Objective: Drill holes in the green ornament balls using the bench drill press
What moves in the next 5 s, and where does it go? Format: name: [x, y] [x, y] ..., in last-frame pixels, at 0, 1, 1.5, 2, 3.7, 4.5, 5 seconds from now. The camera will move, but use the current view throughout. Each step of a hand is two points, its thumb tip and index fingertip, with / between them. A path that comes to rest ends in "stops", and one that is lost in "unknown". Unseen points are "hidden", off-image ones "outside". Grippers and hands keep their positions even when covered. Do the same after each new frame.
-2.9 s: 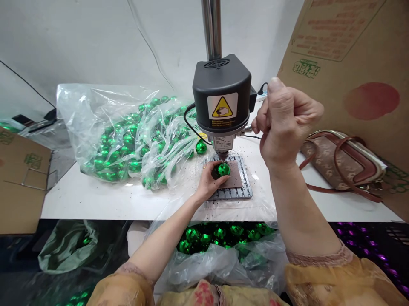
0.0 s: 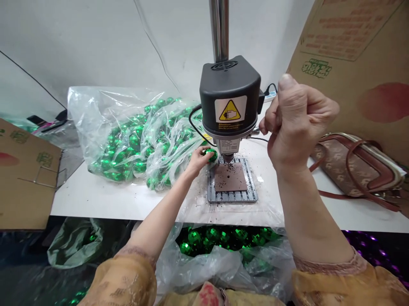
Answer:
green ornament ball: hidden hidden hidden hidden hidden [219, 174] [227, 171]
right hand: [283, 76]/[277, 123] [291, 88]/[279, 131] [283, 129]/[283, 162] [275, 145]/[284, 169] [285, 82]/[275, 127] [288, 88]/[278, 132] [288, 98]/[273, 132]

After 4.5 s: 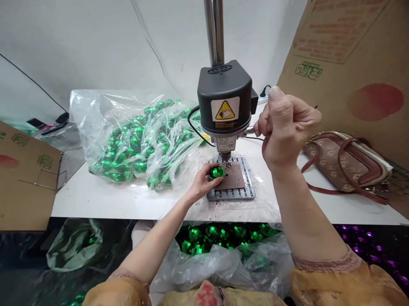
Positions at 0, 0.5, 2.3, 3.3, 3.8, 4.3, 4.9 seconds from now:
green ornament ball: [217, 173] [226, 170] [227, 171] hidden hidden hidden hidden
green ornament ball: hidden hidden hidden hidden [206, 149] [214, 165] [226, 170]
left hand: [223, 177]/[219, 165] [232, 176]/[225, 163] [234, 176]/[225, 165] [209, 146]/[208, 146] [212, 150]/[212, 144] [213, 164]/[210, 158] [231, 177]/[224, 163]
right hand: [275, 89]/[269, 129] [275, 98]/[264, 129] [266, 113]/[268, 146] [269, 83]/[268, 123] [271, 85]/[269, 126] [272, 87]/[270, 128] [273, 90]/[269, 130]

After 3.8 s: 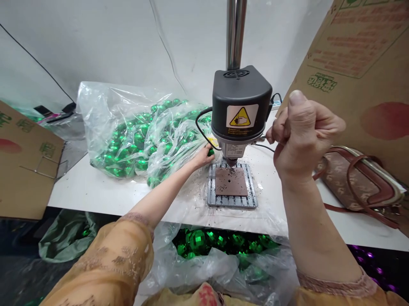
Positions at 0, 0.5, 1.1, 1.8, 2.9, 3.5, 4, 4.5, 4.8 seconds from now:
green ornament ball: [210, 152] [218, 169] [229, 175] [231, 177] [230, 177] hidden hidden hidden hidden
drill press feed lever: [265, 138] [265, 139] [267, 141] [265, 142] [265, 141] [267, 146] [268, 145] [265, 149] [264, 151]
open plastic bag of green balls: [224, 259] [224, 259] [224, 259] [224, 259] [224, 259] [224, 259] [219, 269] [223, 265] [218, 244]
left hand: [216, 153]/[216, 147] [218, 168]/[214, 162] [234, 183]/[228, 168] [235, 186]/[230, 170] [236, 185]/[229, 170] [228, 261]/[236, 250] outside/[250, 298] outside [171, 260]/[178, 237]
right hand: [294, 94]/[286, 137] [295, 97]/[286, 139] [297, 100]/[286, 141] [290, 136]/[286, 168] [285, 124]/[282, 159] [299, 90]/[289, 130] [298, 83]/[286, 128] [289, 94]/[283, 134] [287, 100]/[280, 138]

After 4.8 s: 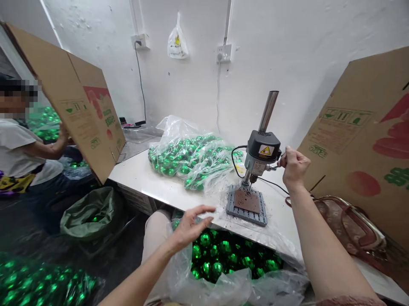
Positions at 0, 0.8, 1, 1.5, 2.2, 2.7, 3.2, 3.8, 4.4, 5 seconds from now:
green ornament ball: hidden hidden hidden hidden hidden [221, 176] [230, 179] [240, 186] [247, 190] [249, 193]
clear plastic bag of green balls: [190, 158] [189, 153] [191, 153] [190, 156] [193, 153] [197, 151] stops
left hand: [212, 215]/[214, 209] [199, 161]/[196, 160] [197, 168]/[195, 166] [194, 167]/[188, 167] [201, 166]/[200, 162] [222, 180]/[226, 177] [228, 173]/[230, 174] [243, 186]/[239, 182] [249, 195]/[248, 186] [252, 199]/[249, 189]

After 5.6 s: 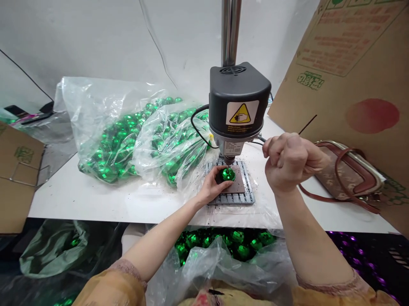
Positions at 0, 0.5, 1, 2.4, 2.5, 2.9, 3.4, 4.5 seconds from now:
green ornament ball: hidden hidden hidden hidden hidden [203, 158] [220, 170] [229, 174]
left hand: [234, 181]/[227, 168] [234, 181]/[227, 168] [234, 180]/[226, 167] [192, 158]/[195, 153] [194, 160]/[196, 154] [203, 154]/[203, 149] [223, 173]/[214, 164] [234, 180]/[226, 168]
right hand: [290, 136]/[286, 166] [279, 151]/[286, 173] [285, 127]/[281, 158] [300, 91]/[281, 132] [301, 92]/[282, 132] [298, 94]/[283, 134] [304, 93]/[285, 134] [294, 129]/[285, 161]

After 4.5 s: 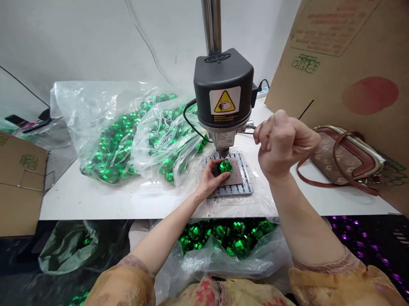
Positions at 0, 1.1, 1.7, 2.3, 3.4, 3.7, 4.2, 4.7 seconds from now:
green ornament ball: [226, 167] [238, 227] hidden hidden hidden hidden hidden hidden
green ornament ball: hidden hidden [202, 142] [211, 168] [225, 168] stops
left hand: [230, 172]/[223, 162] [244, 245]/[241, 229] [201, 151]/[204, 145] [217, 172]/[210, 159] [231, 173]/[225, 160] stops
right hand: [277, 115]/[273, 149] [273, 61]/[275, 108] [275, 61]/[271, 110] [280, 61]/[270, 111] [279, 101]/[273, 141] [278, 122]/[275, 151] [267, 136]/[274, 159] [272, 114]/[268, 148]

